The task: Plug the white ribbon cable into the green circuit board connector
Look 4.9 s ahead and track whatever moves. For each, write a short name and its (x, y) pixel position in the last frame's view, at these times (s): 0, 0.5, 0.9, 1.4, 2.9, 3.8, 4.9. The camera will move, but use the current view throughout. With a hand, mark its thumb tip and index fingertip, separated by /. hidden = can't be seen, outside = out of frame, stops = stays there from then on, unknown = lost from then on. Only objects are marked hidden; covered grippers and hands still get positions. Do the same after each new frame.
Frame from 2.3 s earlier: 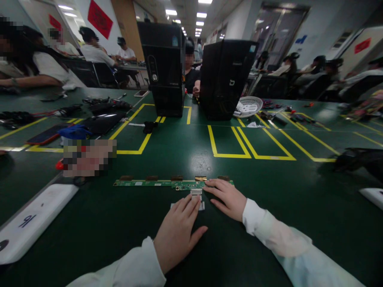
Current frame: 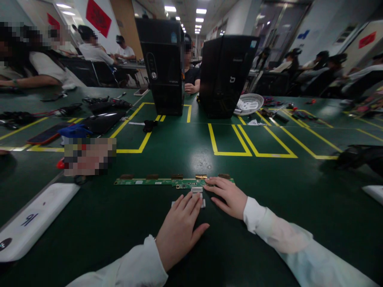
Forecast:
long green circuit board: (175, 183) (175, 183) (175, 183) (176, 182) (175, 183) (175, 187) (203, 204)
white ribbon cable with blue tip: (197, 192) (197, 191) (197, 192) (197, 192) (181, 239) (181, 218) (213, 227)
left hand: (208, 224)/(204, 200) (203, 221)/(205, 199) (203, 223)/(205, 200) (207, 226)/(203, 198) (196, 206)/(200, 193) (129, 232)/(130, 214) (130, 229)/(131, 211)
right hand: (213, 197)/(203, 189) (213, 199)/(204, 188) (213, 198)/(203, 188) (213, 197)/(204, 187) (213, 198)/(203, 187) (207, 207)/(196, 196) (234, 226)/(223, 207)

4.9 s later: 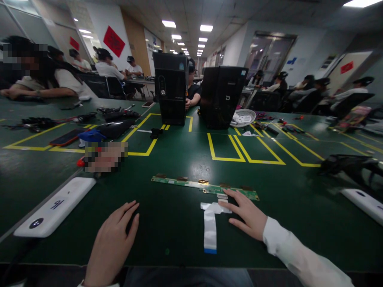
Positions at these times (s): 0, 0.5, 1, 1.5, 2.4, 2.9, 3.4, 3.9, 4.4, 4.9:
long green circuit board: (202, 186) (266, 195) (288, 186) (303, 179) (304, 178) (304, 178) (304, 178) (304, 178) (302, 174) (299, 179)
white ribbon cable with blue tip: (210, 220) (265, 218) (276, 194) (285, 177) (280, 177) (221, 172) (171, 213) (163, 215) stops
right hand: (229, 219)/(219, 203) (290, 239)/(280, 219) unknown

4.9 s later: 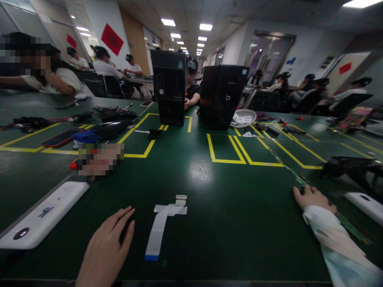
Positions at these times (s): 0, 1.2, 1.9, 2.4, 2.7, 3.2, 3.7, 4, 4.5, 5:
long green circuit board: (302, 183) (295, 193) (257, 178) (205, 171) (187, 170) (186, 170) (177, 178) stops
white ribbon cable with blue tip: (160, 222) (160, 222) (160, 222) (160, 222) (160, 222) (160, 222) (160, 222) (160, 222) (186, 196) (195, 186)
left hand: (134, 225)/(133, 210) (135, 224)/(133, 209) (135, 225)/(133, 210) (134, 225)/(133, 210) (135, 224)/(133, 209) (134, 225)/(133, 210) (135, 225)/(134, 210) (160, 227)/(167, 208) (183, 223)/(192, 208) (200, 210)/(201, 195)
right hand: (296, 184)/(304, 186) (326, 226)/(328, 212) (289, 190)/(287, 181) (239, 193)/(237, 172) (219, 194)/(215, 176) (212, 187)/(208, 176) (205, 200)/(200, 185) stops

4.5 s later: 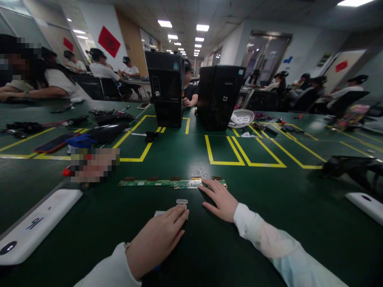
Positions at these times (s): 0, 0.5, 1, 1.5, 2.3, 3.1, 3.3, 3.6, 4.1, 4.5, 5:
long green circuit board: (174, 183) (174, 181) (174, 180) (174, 181) (174, 181) (174, 187) (174, 187) (172, 188) (171, 185) (190, 194) (284, 201)
white ribbon cable with blue tip: (181, 204) (192, 192) (193, 190) (192, 191) (193, 191) (178, 214) (178, 214) (178, 214) (179, 213) (199, 224) (282, 221)
left hand: (181, 230)/(190, 213) (198, 216)/(199, 200) (203, 219)/(199, 198) (202, 217)/(200, 197) (202, 213)/(201, 196) (174, 212)/(182, 198) (143, 234)/(150, 215) (127, 223)/(128, 209) (134, 214)/(134, 200) stops
right hand: (204, 203)/(198, 187) (205, 203)/(199, 187) (204, 203)/(198, 187) (205, 204)/(198, 187) (205, 203)/(198, 187) (205, 202)/(198, 188) (206, 202)/(197, 192) (206, 201)/(197, 194) (197, 210)/(190, 194) (218, 221)/(210, 205) (307, 235)/(296, 216)

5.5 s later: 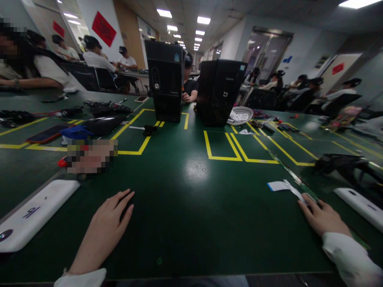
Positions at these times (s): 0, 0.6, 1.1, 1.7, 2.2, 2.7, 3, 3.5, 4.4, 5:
long green circuit board: (301, 184) (301, 179) (303, 180) (303, 180) (303, 180) (303, 180) (303, 180) (299, 175) (276, 189) (269, 188)
white ribbon cable with blue tip: (283, 186) (286, 185) (283, 187) (213, 182) (163, 222) (161, 225) stops
right hand: (300, 199)/(304, 195) (301, 191)/(306, 192) (297, 193)/(298, 190) (228, 183)/(222, 176) (186, 213)/(176, 202) (184, 226)/(175, 204) (211, 184)/(208, 171) (283, 173)/(293, 177) (287, 203)/(284, 189) (307, 198)/(307, 190)

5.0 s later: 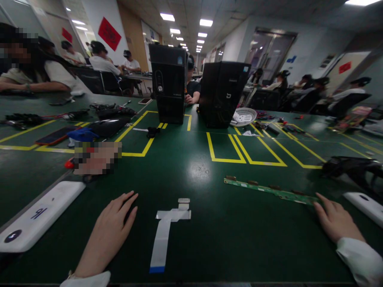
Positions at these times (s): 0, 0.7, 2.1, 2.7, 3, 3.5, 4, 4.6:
long green circuit board: (274, 191) (197, 183) (182, 184) (182, 183) stops
white ribbon cable with blue tip: (163, 228) (163, 228) (163, 228) (188, 205) (196, 196) (197, 192) stops
left hand: (136, 210)/(136, 194) (136, 209)/(136, 195) (141, 214)/(145, 196) (192, 241)/(195, 208) (207, 225)/(204, 201) (209, 223)/(205, 199) (207, 218)/(204, 198) (204, 216)/(203, 198)
right hand: (314, 202)/(314, 193) (221, 198)/(224, 182) (206, 200)/(203, 186) stops

